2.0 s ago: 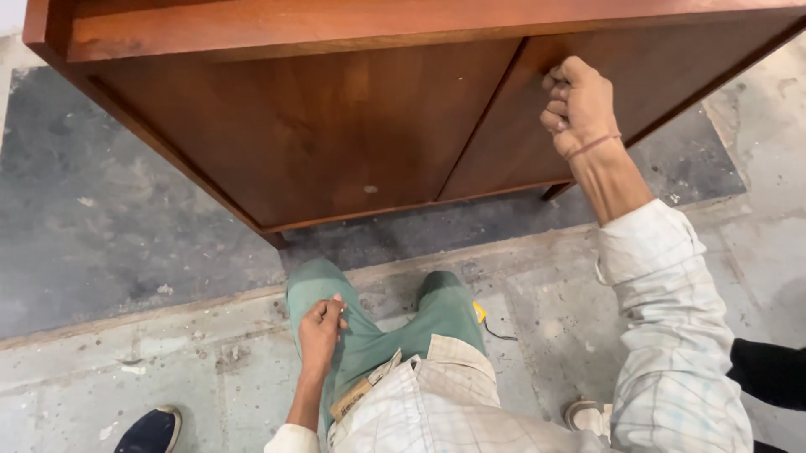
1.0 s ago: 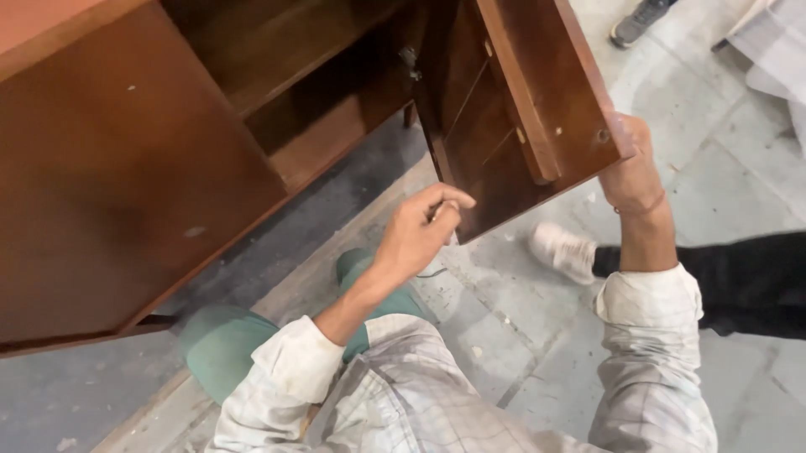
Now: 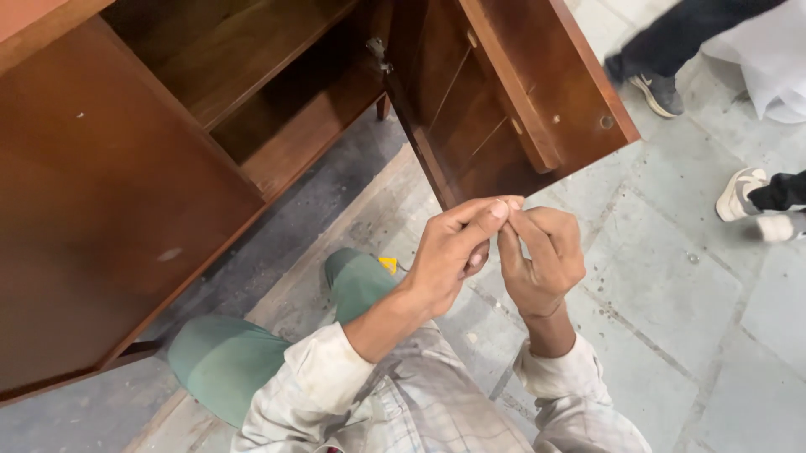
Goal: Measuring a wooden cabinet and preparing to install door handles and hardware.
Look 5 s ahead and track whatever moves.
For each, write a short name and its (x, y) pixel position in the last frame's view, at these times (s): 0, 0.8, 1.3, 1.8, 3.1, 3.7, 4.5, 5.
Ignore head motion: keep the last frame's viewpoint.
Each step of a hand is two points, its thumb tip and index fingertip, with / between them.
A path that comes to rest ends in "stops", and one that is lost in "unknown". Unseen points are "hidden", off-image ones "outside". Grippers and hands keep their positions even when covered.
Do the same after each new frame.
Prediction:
wooden cabinet door: (501, 88) (496, 81) (496, 81) (493, 94) (489, 90) (421, 108) (414, 99) (413, 94)
small brass knob: hidden (484, 151) (492, 140) hidden (594, 162) (456, 150) (448, 142) (449, 144)
left hand: (495, 208)/(517, 209) (524, 141)/(523, 128) (530, 134)/(530, 119) (533, 135)/(487, 135) (576, 192)/(521, 111) (445, 206)/(414, 137) (433, 208)/(407, 139) (434, 209)/(406, 140)
right hand: (504, 210)/(514, 207) (578, 169)/(573, 123) (568, 172)/(564, 128) (560, 180)/(569, 130) (594, 172)/(614, 158) (460, 163)/(464, 134) (451, 150)/(455, 129) (456, 137)/(455, 133)

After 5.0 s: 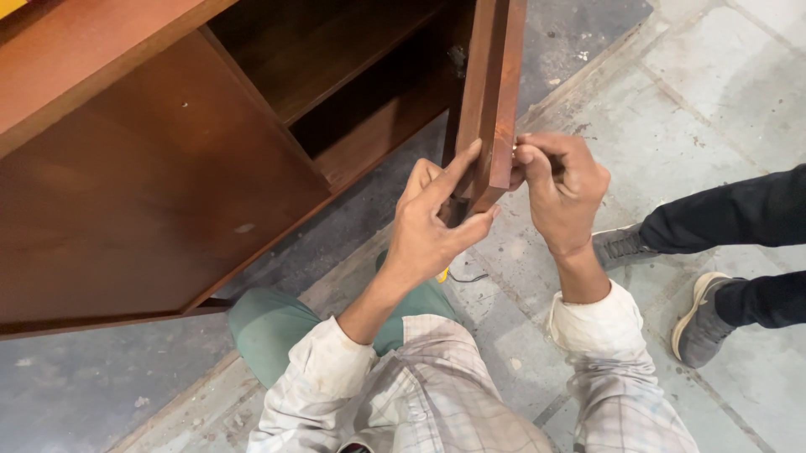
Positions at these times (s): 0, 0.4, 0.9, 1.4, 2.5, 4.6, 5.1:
wooden cabinet door: (489, 98) (489, 96) (487, 101) (486, 99) (490, 90) (420, 152) hidden
left hand: (492, 218)/(474, 143) (489, 219)/(474, 145) (489, 220)/(473, 147) (487, 222)/(471, 150) (487, 216)/(472, 146) (482, 208)/(447, 137) (393, 272)/(382, 228)
right hand: (527, 147)/(528, 142) (520, 159)/(519, 143) (529, 150)/(525, 145) (513, 161)/(518, 148) (518, 159)/(516, 136) unknown

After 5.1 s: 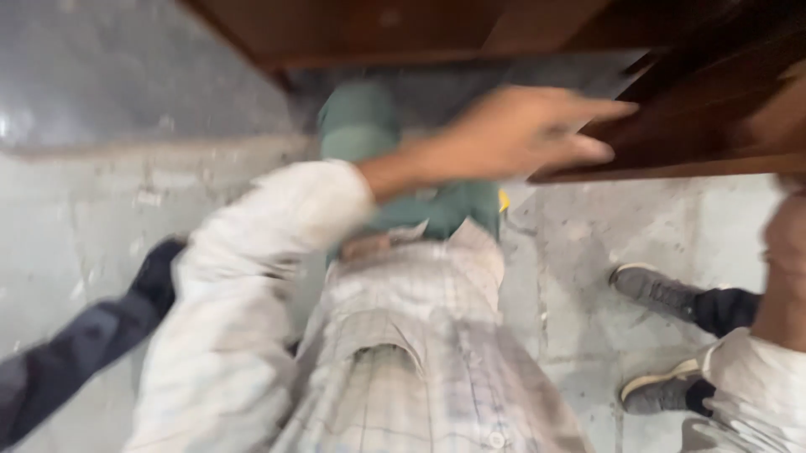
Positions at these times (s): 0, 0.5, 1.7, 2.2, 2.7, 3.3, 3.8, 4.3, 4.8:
wooden cabinet door: (353, 25) (353, 25) (353, 25) (353, 25) (353, 25) (353, 25) (353, 25) outside outside
wooden-handled screwdriver: (366, 247) (382, 192) outside outside outside outside outside (327, 87) (311, 100)
left hand: (589, 163)/(619, 104) (384, 211)/(373, 184) outside outside outside outside (649, 39)/(643, 38) (348, 126)/(353, 120) (335, 142)/(344, 135)

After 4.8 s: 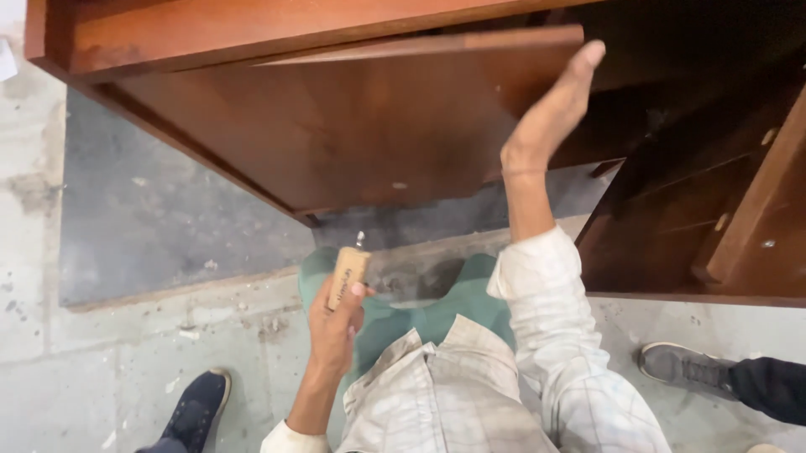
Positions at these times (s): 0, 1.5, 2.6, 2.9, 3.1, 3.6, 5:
wooden cabinet door: (353, 126) (290, 336) (290, 336) (290, 336) (290, 336) (290, 336) (309, 326)
wooden-handled screwdriver: (348, 276) outside hidden hidden hidden hidden outside
left hand: (357, 292)/(361, 282) outside outside outside outside outside outside
right hand: (591, 65)/(591, 43) outside outside outside outside outside (358, 414)/(372, 404)

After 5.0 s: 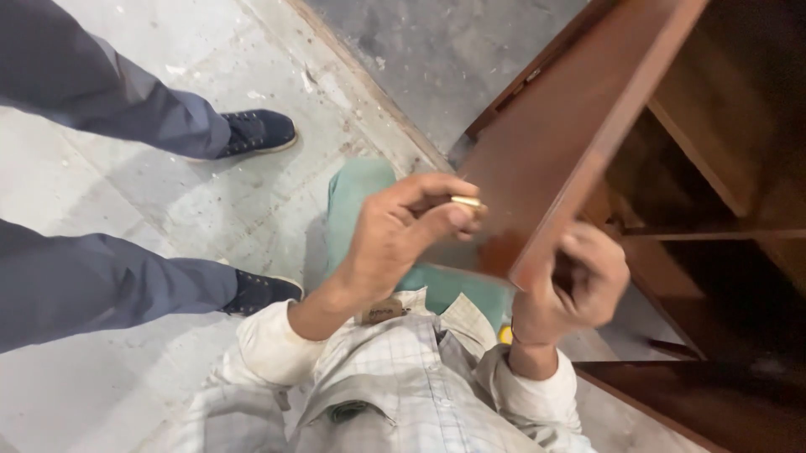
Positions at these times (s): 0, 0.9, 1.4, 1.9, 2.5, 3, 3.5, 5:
wooden cabinet door: (567, 145) (585, 160) (596, 154) (594, 146) (575, 143) (568, 142) (559, 139) (534, 127)
small brass knob: (466, 203) (527, 215) (527, 214) (520, 212) (517, 207) (519, 209) (511, 201) hidden
left hand: (457, 211)/(465, 187) (514, 224)/(532, 198) (515, 223)/(533, 194) (519, 215)/(539, 183) (531, 188)/(517, 192) (532, 197)/(521, 195) (515, 201)/(513, 193) (469, 183)/(469, 182)
right hand: (543, 237)/(573, 243) (554, 251)/(595, 272) (484, 293)/(573, 274) (484, 283)/(566, 265) (462, 262)/(514, 260) (455, 257)/(515, 283) (451, 260)/(512, 285) (462, 272)/(510, 285)

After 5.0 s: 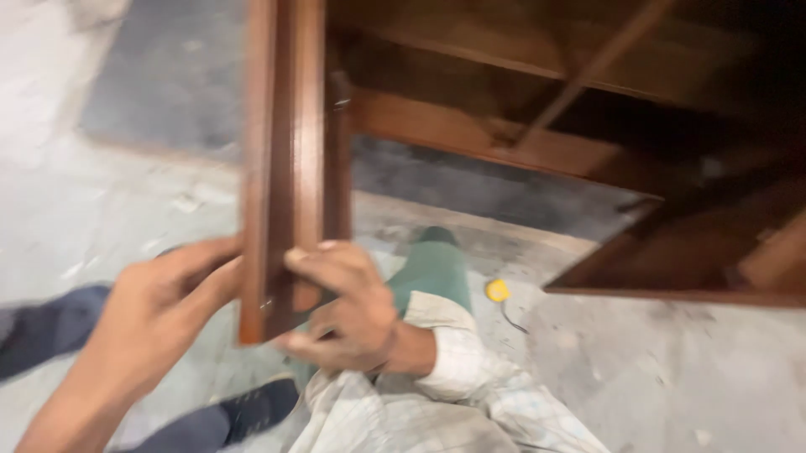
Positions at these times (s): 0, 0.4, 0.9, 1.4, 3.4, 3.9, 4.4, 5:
wooden cabinet door: (292, 170) (269, 192) (237, 244) (242, 206) (239, 156) (270, 191) (299, 178) (296, 175)
wooden-handled screwdriver: (309, 375) (309, 375) (292, 345) (348, 328) hidden (331, 286) (343, 309) (339, 302)
small brass knob: hidden (245, 249) (218, 222) (201, 242) hidden hidden hidden hidden
left hand: (235, 263)/(254, 253) (237, 259)/(252, 238) (196, 242)/(227, 220) (203, 257)/(211, 222) (204, 274)/(215, 239) (205, 312)/(229, 281) (219, 316)/(245, 281) (213, 317)/(230, 291)
right hand: (273, 340)/(318, 324) (315, 324)/(342, 306) (303, 355)/(289, 338) (362, 342)/(355, 299) unknown

